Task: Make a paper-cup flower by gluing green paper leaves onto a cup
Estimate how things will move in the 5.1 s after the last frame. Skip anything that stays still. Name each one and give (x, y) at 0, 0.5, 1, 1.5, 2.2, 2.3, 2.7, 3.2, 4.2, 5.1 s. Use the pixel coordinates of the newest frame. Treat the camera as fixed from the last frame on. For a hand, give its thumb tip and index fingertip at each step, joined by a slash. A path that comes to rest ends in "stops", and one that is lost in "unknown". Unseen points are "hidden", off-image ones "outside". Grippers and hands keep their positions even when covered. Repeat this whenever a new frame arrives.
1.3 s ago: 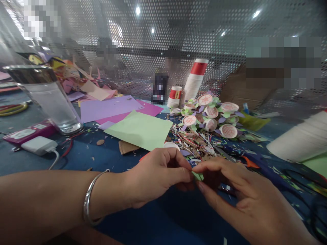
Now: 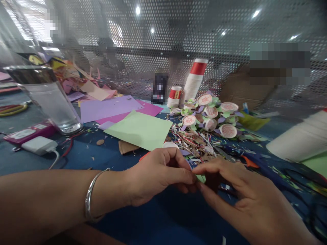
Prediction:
small green paper leaf: (201, 178) (199, 175) (198, 173) hidden hidden hidden hidden hidden (191, 173) (195, 181)
left hand: (209, 181)/(189, 173) (204, 178)/(186, 169) (196, 179)/(187, 175) (180, 186)/(183, 196) (179, 186)/(181, 190) (177, 188)/(180, 186) (181, 190)/(183, 187) (204, 199)/(184, 190) (205, 170)/(182, 168) (209, 174)/(190, 174)
right hand: (200, 181)/(191, 175) (201, 178)/(192, 171) (201, 175)/(197, 175) (200, 185)/(199, 198) (197, 188)/(196, 199) (197, 188)/(196, 198) (198, 185)/(198, 196) (202, 189)/(193, 196) (203, 176)/(194, 165) (201, 173)/(197, 180)

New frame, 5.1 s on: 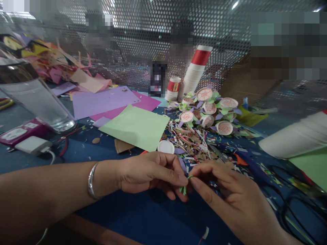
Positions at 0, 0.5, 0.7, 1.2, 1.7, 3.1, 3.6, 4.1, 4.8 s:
small green paper leaf: (185, 186) (186, 187) (187, 188) (186, 188) (184, 186) (187, 179) stops
left hand: (198, 184)/(181, 179) (192, 186)/(184, 180) (192, 189)/(184, 182) (193, 187)/(184, 181) (196, 188)/(181, 179) (188, 188)/(183, 181) (185, 186)/(180, 186) (187, 187)/(181, 188) (183, 183)/(180, 186)

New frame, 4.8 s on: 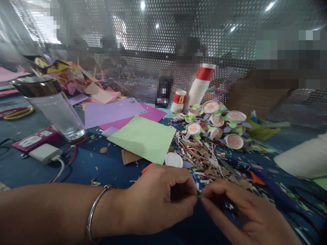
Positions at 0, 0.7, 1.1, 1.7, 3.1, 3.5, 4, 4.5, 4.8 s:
small green paper leaf: (199, 197) (188, 163) (190, 164) (195, 173) (201, 179) (201, 184) (201, 187) (194, 172) (192, 169)
dark metal thread snips: hidden hidden (230, 202) (236, 195) (219, 195) (225, 184) (228, 186) (224, 184) (212, 181)
left hand: (197, 202)/(193, 206) (191, 164)/(182, 166) (193, 167)/(183, 168) (198, 175)/(188, 178) (209, 179)/(196, 183) (210, 190)/(194, 188) (219, 196)/(197, 188) (197, 174)/(189, 174) (198, 170)/(189, 170)
right hand: (205, 197)/(204, 204) (216, 186)/(217, 194) (219, 201)/(224, 208) (221, 191)/(225, 200) (214, 199)/(203, 183) (206, 186)/(202, 194) (205, 186)/(206, 202) (223, 182)/(207, 180) (209, 182)/(206, 193)

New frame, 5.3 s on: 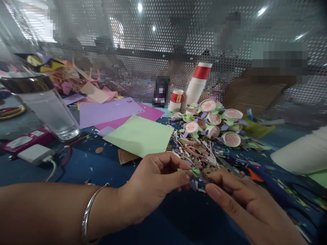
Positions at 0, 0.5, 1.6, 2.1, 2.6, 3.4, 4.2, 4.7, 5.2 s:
small green paper leaf: (195, 173) (196, 177) (199, 189) (198, 190) (195, 172) (196, 177) (196, 177) (211, 218) (210, 217)
dark metal thread snips: (208, 181) (209, 183) (222, 191) (220, 195) (209, 179) (207, 180) (208, 180) (219, 203) (220, 207)
left hand: (208, 175)/(192, 173) (211, 178)/(192, 175) (215, 197)/(195, 192) (206, 200)/(194, 194) (209, 178)/(191, 178) (212, 182)/(193, 182) (211, 181)/(189, 182) (204, 223)/(203, 226) (210, 217)/(206, 219)
right hand: (206, 184)/(208, 200) (206, 185)/(213, 206) (201, 187)/(201, 200) (202, 189)/(201, 200) (207, 179)/(212, 201) (205, 184)/(207, 199) (211, 178)/(217, 203) (198, 196)/(210, 209) (208, 199)/(207, 203)

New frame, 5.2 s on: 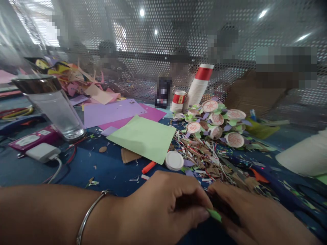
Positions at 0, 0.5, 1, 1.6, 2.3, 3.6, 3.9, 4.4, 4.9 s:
small green paper leaf: (214, 214) (197, 173) (207, 202) (209, 206) (207, 193) (204, 188) (203, 187) (203, 191) (203, 199)
left hand: (215, 214)/(211, 217) (209, 176)/(194, 174) (205, 208)/(198, 201) (226, 226)/(199, 198) (201, 207)/(205, 191) (215, 210)/(198, 183) (204, 199)/(199, 187) (199, 197)/(201, 196) (207, 209)/(207, 201)
right hand: (212, 199)/(211, 203) (210, 201)/(212, 200) (210, 206)/(206, 185) (207, 210)/(201, 203) (211, 202)/(206, 191) (211, 200)/(208, 185) (211, 197)/(208, 182) (209, 197)/(205, 183) (209, 200)/(208, 203)

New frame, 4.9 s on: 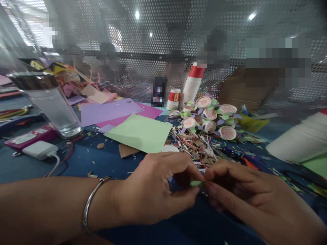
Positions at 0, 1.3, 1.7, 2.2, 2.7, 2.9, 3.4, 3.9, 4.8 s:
small green paper leaf: (196, 183) (176, 143) (177, 144) (181, 150) (185, 157) (186, 159) (187, 161) (192, 162) (201, 181)
dark metal thread snips: hidden (209, 192) (230, 191) (212, 169) (213, 173) (214, 174) (214, 176) (219, 168) (223, 172)
left hand: (200, 190)/(199, 184) (181, 147)/(176, 144) (182, 148)/(176, 146) (191, 154)/(180, 152) (197, 163)/(184, 162) (199, 166)/(186, 164) (205, 168)/(187, 165) (196, 167)/(186, 155) (215, 195)/(192, 164)
right hand: (201, 183)/(201, 187) (214, 194)/(216, 203) (212, 173)/(214, 180) (206, 174)/(200, 156) (206, 176)/(194, 157) (207, 177)/(195, 158) (209, 180)/(193, 161) (208, 171)/(196, 151) (205, 178)/(202, 154)

